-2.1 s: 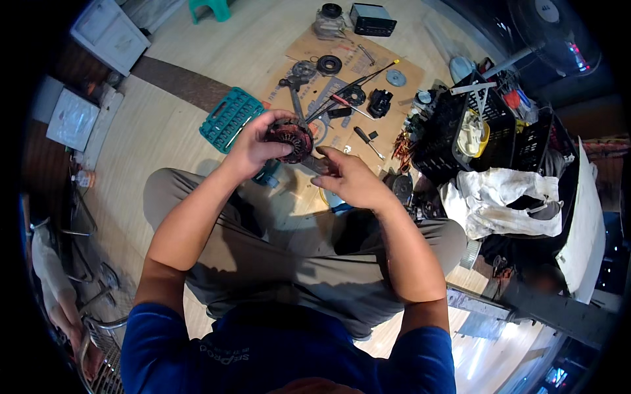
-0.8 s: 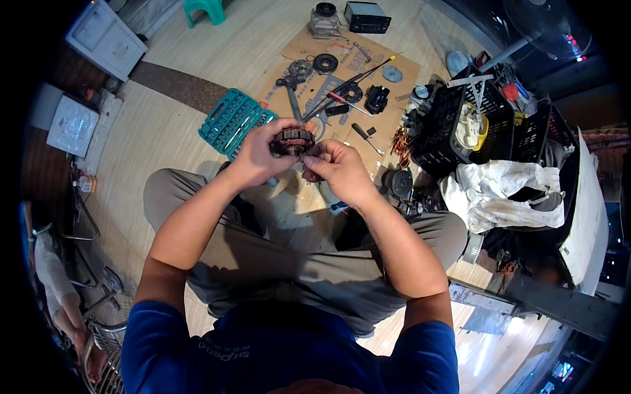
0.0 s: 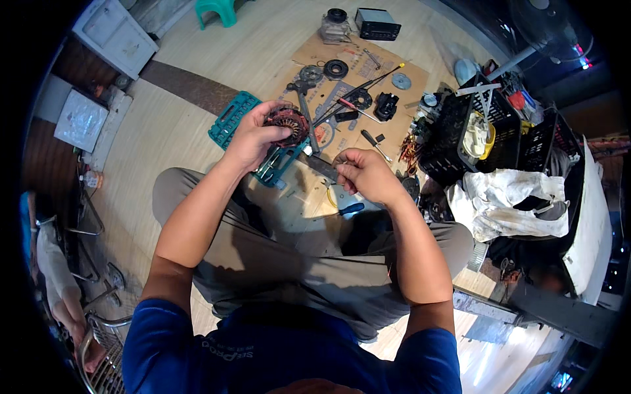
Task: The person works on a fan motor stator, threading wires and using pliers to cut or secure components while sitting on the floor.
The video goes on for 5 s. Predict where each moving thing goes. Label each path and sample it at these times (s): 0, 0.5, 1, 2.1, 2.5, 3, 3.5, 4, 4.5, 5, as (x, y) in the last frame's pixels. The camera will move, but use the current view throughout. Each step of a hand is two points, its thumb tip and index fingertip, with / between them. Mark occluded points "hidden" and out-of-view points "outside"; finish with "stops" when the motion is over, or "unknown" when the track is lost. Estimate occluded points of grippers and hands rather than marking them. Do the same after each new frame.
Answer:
round motor armature with copper windings: (286, 127) (303, 145) (306, 149) (310, 158) (305, 141) (298, 131) (295, 128) (298, 138) (300, 145) (302, 153)
thin copper wire strand: (333, 164) (333, 159) (332, 153) (335, 134) (320, 153) (321, 144) (326, 145) (324, 165) (316, 172) (333, 151)
left hand: (288, 133)/(293, 105) (306, 163)/(309, 128) (310, 169)/(314, 133) (313, 168)/(322, 144) (307, 141)/(316, 127) (290, 123)/(302, 116) (288, 120)/(302, 118) (303, 139)/(301, 119) (308, 156)/(304, 129) (305, 158)/(309, 134)
right hand: (338, 170)/(336, 173) (334, 165)/(335, 138) (338, 162)/(336, 150) (333, 142)/(335, 139) (318, 157)/(314, 146) (323, 149)/(321, 148) (328, 150)/(327, 150) (324, 168)/(327, 173) (315, 172)/(318, 174) (336, 154)/(335, 155)

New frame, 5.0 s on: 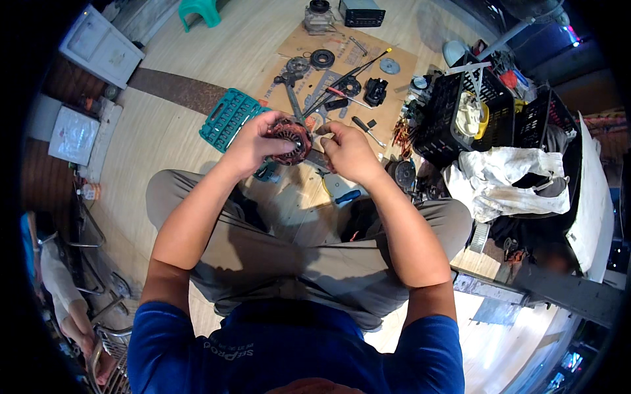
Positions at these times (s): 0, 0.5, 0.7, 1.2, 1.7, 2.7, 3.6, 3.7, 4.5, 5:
round motor armature with copper windings: (289, 142) (270, 118) (266, 115) (261, 119) (252, 106) (286, 129) (283, 137) (281, 130) (281, 127) (283, 134)
thin copper wire strand: (320, 138) (308, 169) (317, 166) (339, 170) hidden hidden (320, 124) (323, 129) (307, 145) (313, 145)
left hand: (292, 147)/(295, 123) (270, 114)/(277, 102) (261, 109)/(275, 101) (263, 117)/(269, 102) (245, 104)/(268, 89) (288, 125)/(293, 109) (283, 142)/(291, 120) (283, 133)/(290, 114) (290, 137)/(282, 108) (290, 149)/(284, 119)
right hand: (323, 141)/(323, 142) (309, 176)/(302, 174) (320, 174)/(314, 172) (344, 173)/(337, 167) (405, 222)/(401, 214) (444, 288)/(442, 288) (324, 126)/(324, 127) (327, 129)/(328, 132) (306, 146)/(300, 128) (313, 147)/(313, 151)

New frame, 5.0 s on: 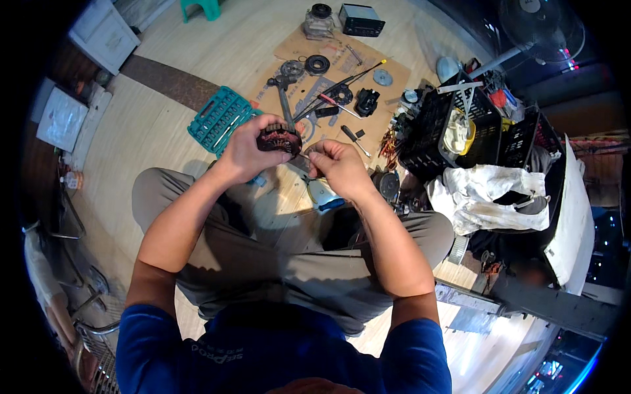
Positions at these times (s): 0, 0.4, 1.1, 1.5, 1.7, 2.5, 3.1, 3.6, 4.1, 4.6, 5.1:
round motor armature with copper windings: (279, 141) (263, 121) (245, 110) (269, 129) (272, 133) (252, 113) (272, 132) (272, 142) (251, 114) (279, 138) (277, 143)
thin copper wire strand: (308, 155) (298, 172) (322, 178) (301, 148) (292, 152) (313, 168) (318, 153) (322, 142) (317, 143) (311, 144) (306, 145)
left hand: (285, 157)/(281, 125) (265, 122)/(272, 105) (239, 101)/(253, 95) (271, 128)/(273, 109) (278, 136)/(274, 113) (252, 112)/(256, 96) (279, 145)/(274, 113) (270, 148)/(277, 118) (250, 115)/(252, 96) (282, 149)/(278, 118) (279, 156)/(281, 124)
right hand: (307, 156)/(307, 161) (301, 172)/(299, 175) (327, 181)/(327, 184) (300, 154)/(300, 132) (292, 156)/(291, 145) (316, 172)/(314, 178) (289, 157)/(287, 135) (326, 139)/(325, 143) (311, 175)/(310, 152) (299, 153)/(310, 125) (311, 151)/(313, 149)

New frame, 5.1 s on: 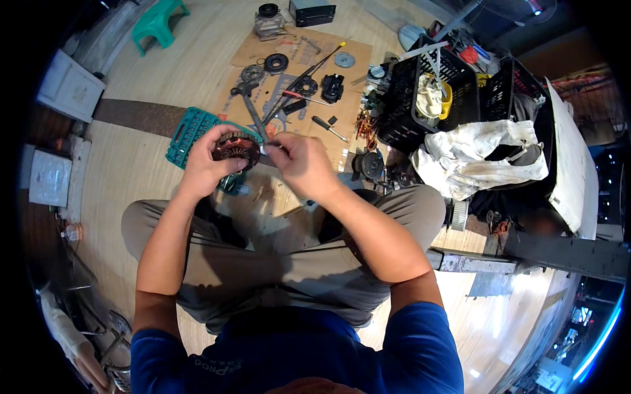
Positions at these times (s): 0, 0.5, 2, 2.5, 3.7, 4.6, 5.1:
round motor armature with copper windings: (237, 151) (204, 125) (252, 168) (266, 162) (244, 168) (246, 174) (249, 180)
thin copper wire strand: (264, 146) (280, 158) hidden hidden (288, 140) (297, 138) (268, 165)
left hand: (241, 162)/(238, 131) (199, 125)/(204, 109) (246, 174)/(254, 141) (272, 175)/(267, 139) (243, 182)/(252, 142) (246, 193)/(250, 159) (249, 198)/(255, 150)
right hand: (270, 150)/(272, 147) (282, 157)/(281, 168) (396, 388)/(410, 381) (383, 166)/(377, 152) (293, 143)/(294, 140) (302, 140)/(304, 137) (275, 171)/(268, 164)

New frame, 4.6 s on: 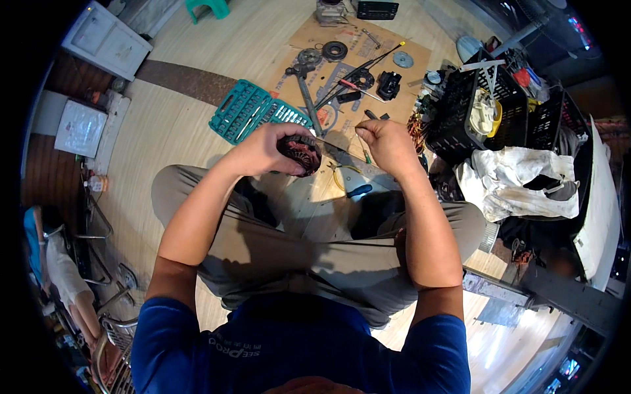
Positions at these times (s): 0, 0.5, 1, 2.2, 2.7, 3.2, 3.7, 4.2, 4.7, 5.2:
round motor armature with copper windings: (299, 155) (303, 161) (304, 169) (306, 157) (303, 157) (303, 152) (321, 138) (333, 117) (321, 122) (308, 107)
thin copper wire strand: (356, 129) (323, 150) (323, 144) (339, 145) (342, 141) (342, 148) hidden hidden hidden (339, 127)
left hand: (296, 174)/(305, 141) (299, 180)/(313, 132) (303, 186)/(315, 150) (311, 165)/(321, 139) (303, 167)/(321, 137) (306, 152)/(320, 131) (312, 107)/(324, 116) (296, 98)/(318, 109) (315, 115)/(322, 110) (300, 104)/(304, 93)
right hand: (361, 131)/(362, 128) (329, 158)/(323, 149) (331, 147)/(327, 141) (343, 146)/(342, 144) (347, 143)/(348, 142) (347, 150)/(344, 142) (339, 132)/(335, 139) (351, 117)/(346, 122) (339, 123)/(335, 124) (342, 125)/(336, 128)

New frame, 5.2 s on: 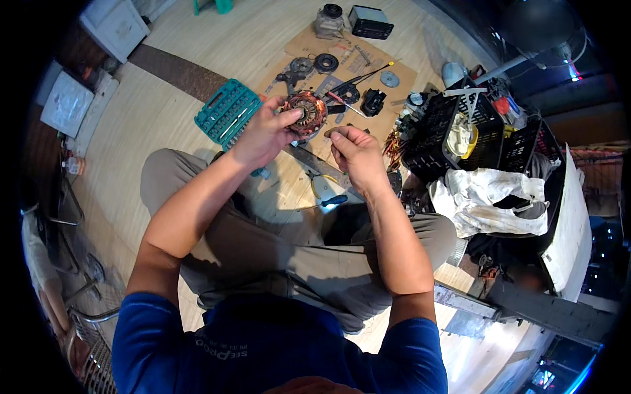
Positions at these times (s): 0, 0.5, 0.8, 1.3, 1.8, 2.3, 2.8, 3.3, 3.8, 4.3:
round motor armature with copper windings: (304, 113) (305, 113) (304, 115) (303, 114) (300, 112) (296, 111) (285, 105) (271, 107) (287, 106) (281, 109)
thin copper wire strand: (330, 135) (326, 137) (321, 141) (320, 146) hidden hidden hidden hidden hidden hidden
left hand: (298, 109)/(301, 99) (294, 107)/(304, 101) (291, 106)/(307, 106) (295, 112)/(298, 94) (291, 113)/(294, 90) (290, 110)/(295, 91) (276, 97)/(281, 87) (260, 102)/(267, 93) (281, 114)/(280, 90) (278, 113)/(275, 95)
right hand: (333, 134)/(327, 136) (330, 137)/(322, 139) (324, 142)/(317, 145) (323, 148)/(317, 149) (351, 127)/(329, 140) (329, 162)/(336, 165) (329, 205)/(338, 201) (318, 212)/(315, 207) (325, 202)/(325, 202) (326, 192)/(329, 194)

